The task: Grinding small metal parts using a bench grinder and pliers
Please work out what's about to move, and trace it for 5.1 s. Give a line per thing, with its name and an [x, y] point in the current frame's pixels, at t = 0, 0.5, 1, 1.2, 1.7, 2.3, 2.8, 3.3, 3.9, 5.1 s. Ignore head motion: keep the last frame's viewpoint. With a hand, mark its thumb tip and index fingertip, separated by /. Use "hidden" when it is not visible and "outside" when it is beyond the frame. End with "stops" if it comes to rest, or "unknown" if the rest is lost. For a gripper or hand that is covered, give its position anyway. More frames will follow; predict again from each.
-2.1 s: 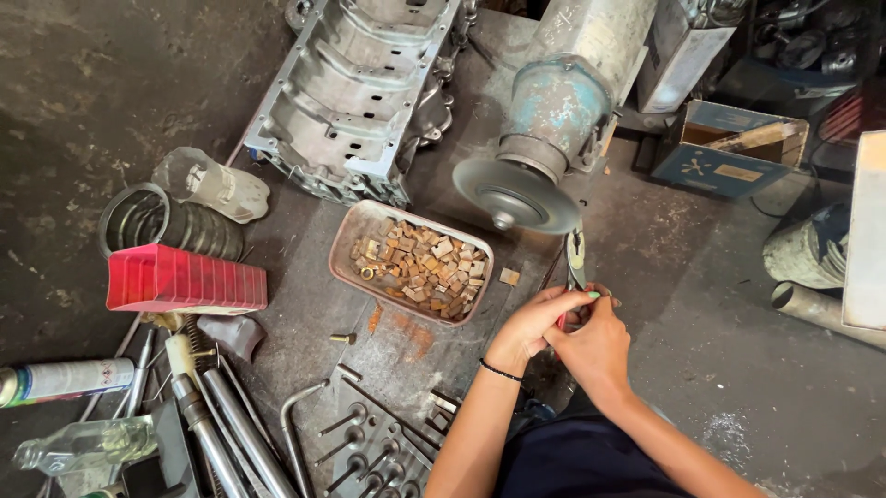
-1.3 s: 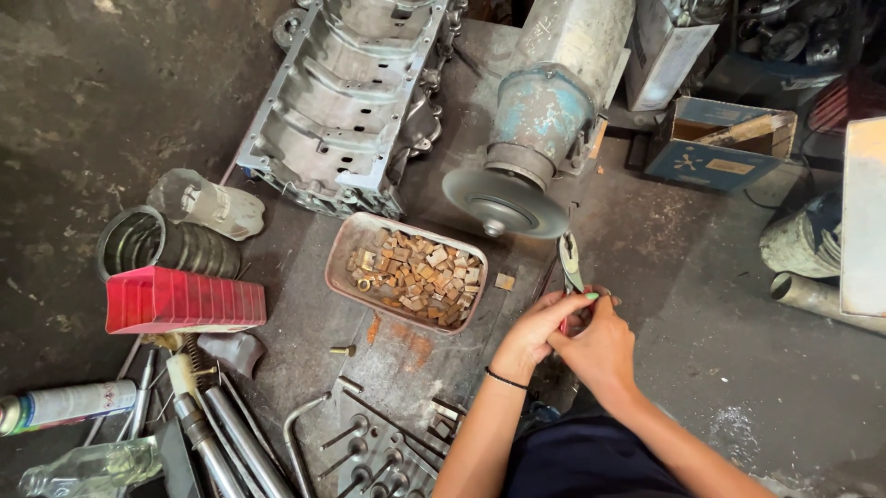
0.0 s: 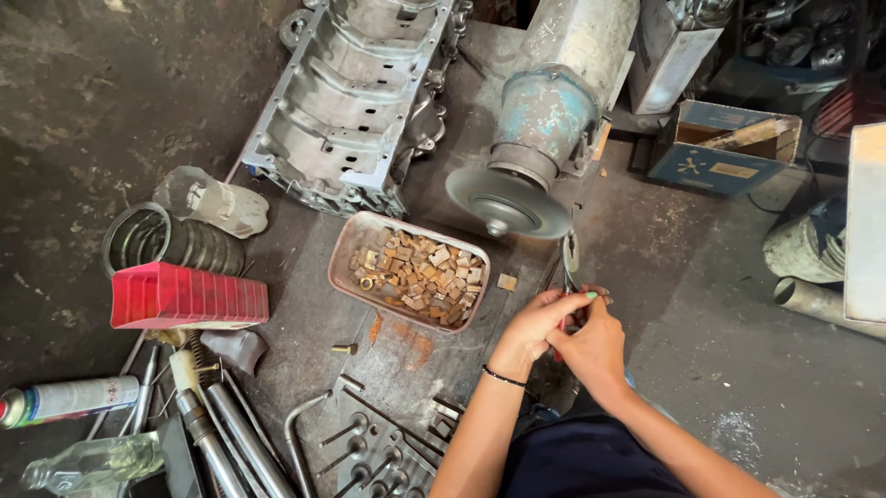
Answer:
red-handled pliers: [572, 284] [567, 288] [675, 325] [690, 343] [738, 301] [589, 292] [558, 288] [560, 292] [596, 320] [582, 395]
small square metal piece: [572, 228] [559, 237] [650, 249] [649, 267] [685, 247] [583, 228] [579, 221] [580, 225] [594, 255] [510, 446]
left hand: [588, 297]/[586, 300] [592, 300]/[587, 303] [667, 320]/[679, 272] [673, 297]/[692, 283] [722, 281]/[713, 228] [561, 344]/[583, 394] [540, 397]/[560, 418] [533, 402]/[554, 425] [527, 391]/[552, 414] [507, 484]/[489, 457]
right hand: [547, 326]/[577, 310] [544, 332]/[576, 319] [652, 372]/[656, 355] [697, 403]/[688, 373] [807, 357]/[745, 354] [575, 338]/[582, 327] [536, 321]/[548, 320] [534, 321]/[548, 316] [585, 389]/[580, 368] [638, 400]/[578, 374]

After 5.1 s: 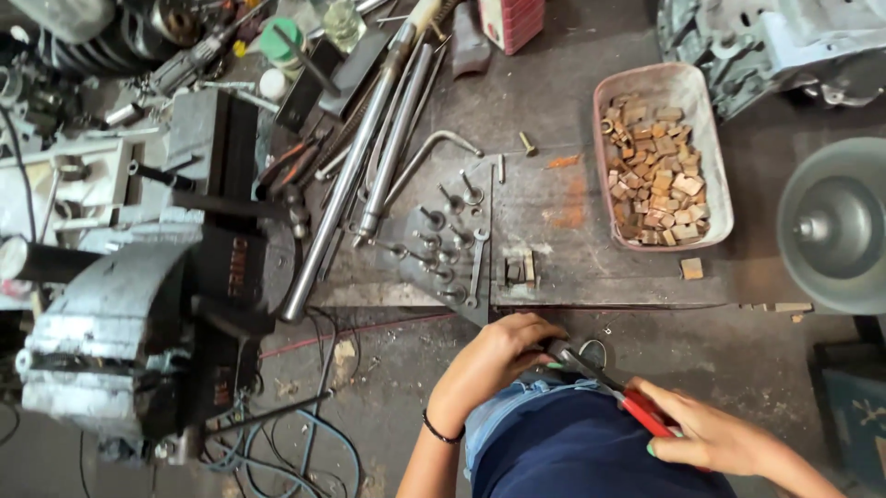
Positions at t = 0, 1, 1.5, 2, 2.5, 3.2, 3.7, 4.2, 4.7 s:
red-handled pliers: [619, 391] [705, 392] [746, 414] [787, 438] [774, 414] [753, 408] [735, 379] [711, 374] [700, 370]
small square metal piece: [554, 346] [517, 265] hidden hidden hidden hidden hidden hidden hidden
small rusty square metal piece: [691, 268] [691, 268] [691, 268] [688, 269] [677, 316] [671, 308] [707, 355] [680, 328] [679, 326]
left hand: [556, 361]/[564, 334] [524, 277]/[519, 257] [621, 304]/[620, 290] [693, 281]/[694, 264] [691, 335]/[684, 306] [676, 318]/[691, 296] [752, 392]/[734, 343] [693, 335]/[704, 315] [698, 339]/[699, 326]
right hand: [654, 448]/[635, 381] [695, 423]/[703, 425] [736, 425]/[722, 396] [788, 458]/[767, 433] [756, 414]/[729, 396] [734, 420]/[715, 396] [738, 405]/[741, 356] [720, 406]/[724, 370] [704, 395]/[713, 401]

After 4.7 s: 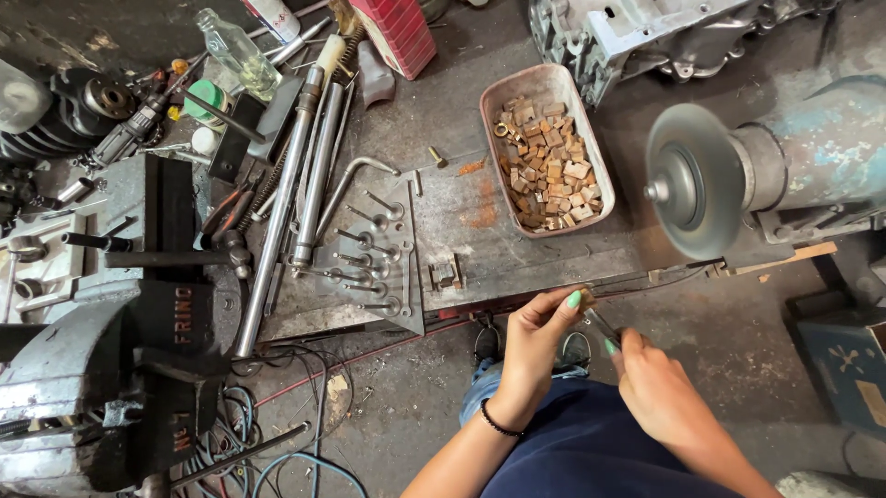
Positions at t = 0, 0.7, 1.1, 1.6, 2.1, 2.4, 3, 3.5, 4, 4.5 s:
red-handled pliers: [611, 333] [618, 334] [641, 339] [667, 355] [658, 347] [661, 334] [692, 367] [662, 305] [654, 291] [650, 293]
small rusty square metal piece: [584, 296] [597, 298] [621, 301] [653, 310] [646, 305] [649, 301] [707, 306] [706, 256] [718, 251] [715, 253]
left hand: [579, 302]/[583, 290] [590, 304]/[599, 296] [628, 317]/[629, 298] [664, 324]/[675, 306] [654, 316]/[665, 301] [686, 348]/[691, 337] [724, 355]/[739, 354] [690, 341]/[648, 291] [667, 325]/[649, 280] [674, 326]/[653, 288]
right hand: [616, 356]/[627, 360] [617, 353]/[630, 359] [641, 358]/[653, 359] [652, 368]/[651, 390] [645, 359]/[654, 388] [663, 365]/[662, 371] [655, 410]/[653, 372] [622, 332]/[619, 307] [602, 330]/[602, 312] [595, 328]/[595, 313]

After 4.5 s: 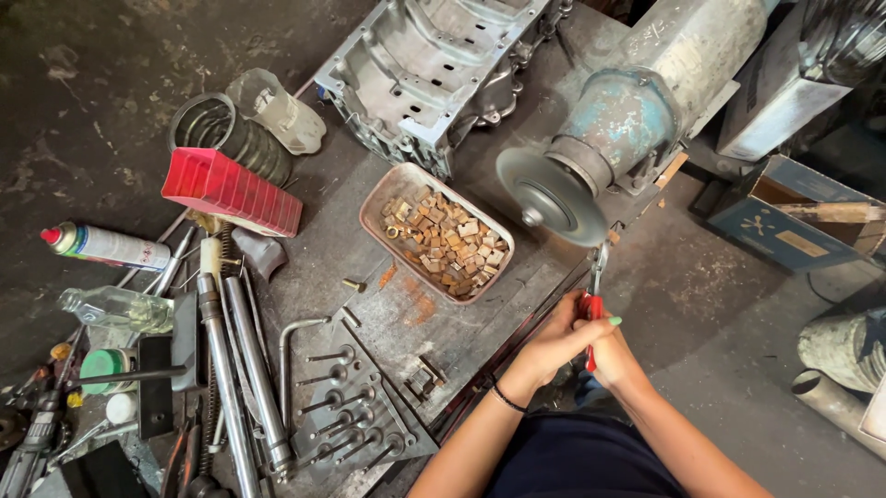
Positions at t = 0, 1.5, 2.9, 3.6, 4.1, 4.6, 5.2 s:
red-handled pliers: [592, 295] [638, 371] [633, 295] [630, 301] [630, 293] [634, 284] [635, 306]
small rusty square metal piece: [612, 235] [608, 312] [605, 251] [595, 257] [602, 246] [611, 231] [603, 257]
left hand: [624, 322]/[590, 293] [608, 335]/[615, 308] [669, 305]/[665, 289] [665, 308]/[663, 291] [662, 303]/[660, 284] [670, 292]/[665, 275] [671, 312]/[665, 294]
right hand: [576, 346]/[567, 332] [659, 426]/[633, 400] [647, 341]/[625, 327] [638, 342]/[618, 329] [640, 338]/[630, 333] [638, 328]/[620, 314] [642, 348]/[629, 334]

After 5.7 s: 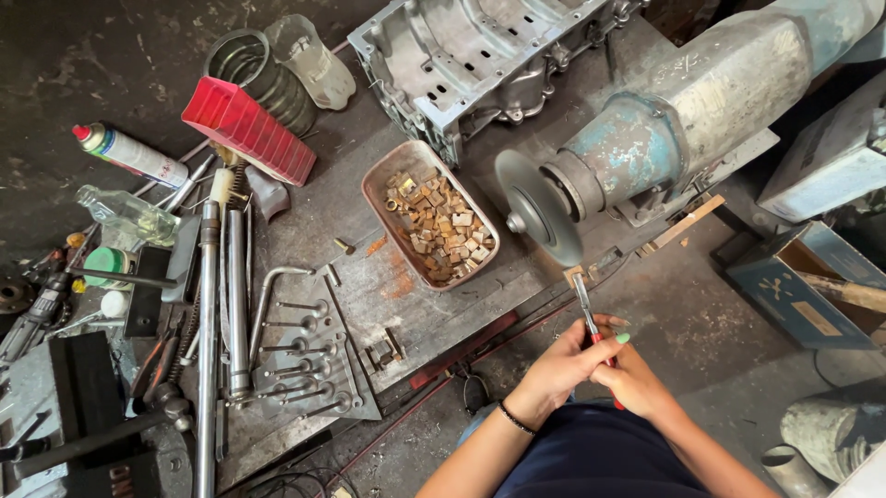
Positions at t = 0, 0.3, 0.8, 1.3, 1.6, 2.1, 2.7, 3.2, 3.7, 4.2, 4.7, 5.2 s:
red-handled pliers: [591, 325] [591, 324] [592, 320] [616, 285] [614, 268] [619, 265] [628, 264] [619, 265] [617, 267] [632, 265] [637, 282] [615, 356]
small rusty square metal piece: [573, 274] [571, 273] [549, 283] [561, 291] [559, 277] [563, 274] [571, 274] [564, 275] [561, 275] [575, 272] [594, 247] [622, 336]
left hand: [618, 342]/[623, 324] [619, 339]/[622, 323] [635, 335]/[634, 297] [657, 269]/[665, 269] [651, 246]/[663, 246] [656, 241]/[667, 239] [666, 246]/[674, 246] [655, 245]/[660, 238] [653, 244]/[655, 236] [670, 247]/[679, 245] [684, 284]/[670, 284] [629, 371]/[626, 320]
right hand: [590, 368]/[581, 350] [593, 369]/[594, 361] [602, 361]/[584, 330] [657, 306]/[626, 302] [657, 288]/[626, 276] [661, 283]/[621, 257] [668, 284]/[650, 282] [663, 283]/[643, 278] [657, 285]/[638, 275] [671, 286]/[632, 273] [656, 321]/[626, 298] [615, 378]/[603, 357]

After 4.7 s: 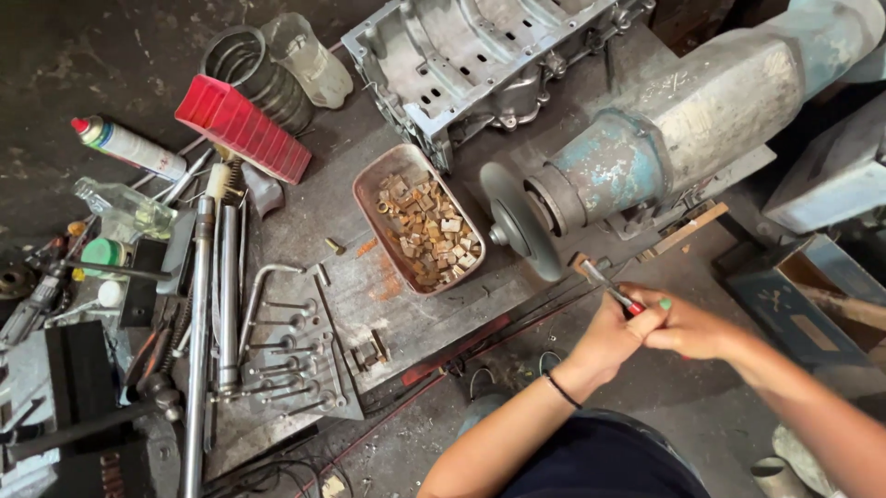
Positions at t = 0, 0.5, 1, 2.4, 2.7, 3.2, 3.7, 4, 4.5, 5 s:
red-handled pliers: [622, 299] [597, 371] [578, 343] [541, 390] [551, 410] [550, 428] [566, 407] [559, 385] [551, 389] [545, 396]
small rusty square metal piece: [580, 261] [605, 351] [590, 288] [536, 338] [506, 373] [497, 396] [517, 363] [517, 340] [508, 332] [509, 329]
left hand: [665, 305]/[653, 304] [605, 390]/[605, 338] [592, 365]/[551, 351] [491, 398]/[523, 316] [481, 391]/[512, 375] [476, 415]/[513, 407] [492, 390]/[518, 373] [502, 364]/[519, 331] [493, 364]/[485, 335] [514, 371]/[487, 331]
right hand: [639, 338]/[612, 313] [599, 390]/[588, 368] [567, 389]/[551, 373] [524, 429]/[521, 391] [555, 457]/[548, 405] [568, 471]/[553, 430] [584, 460]/[561, 391] [568, 440]/[534, 400] [559, 449]/[522, 398] [557, 458]/[519, 416]

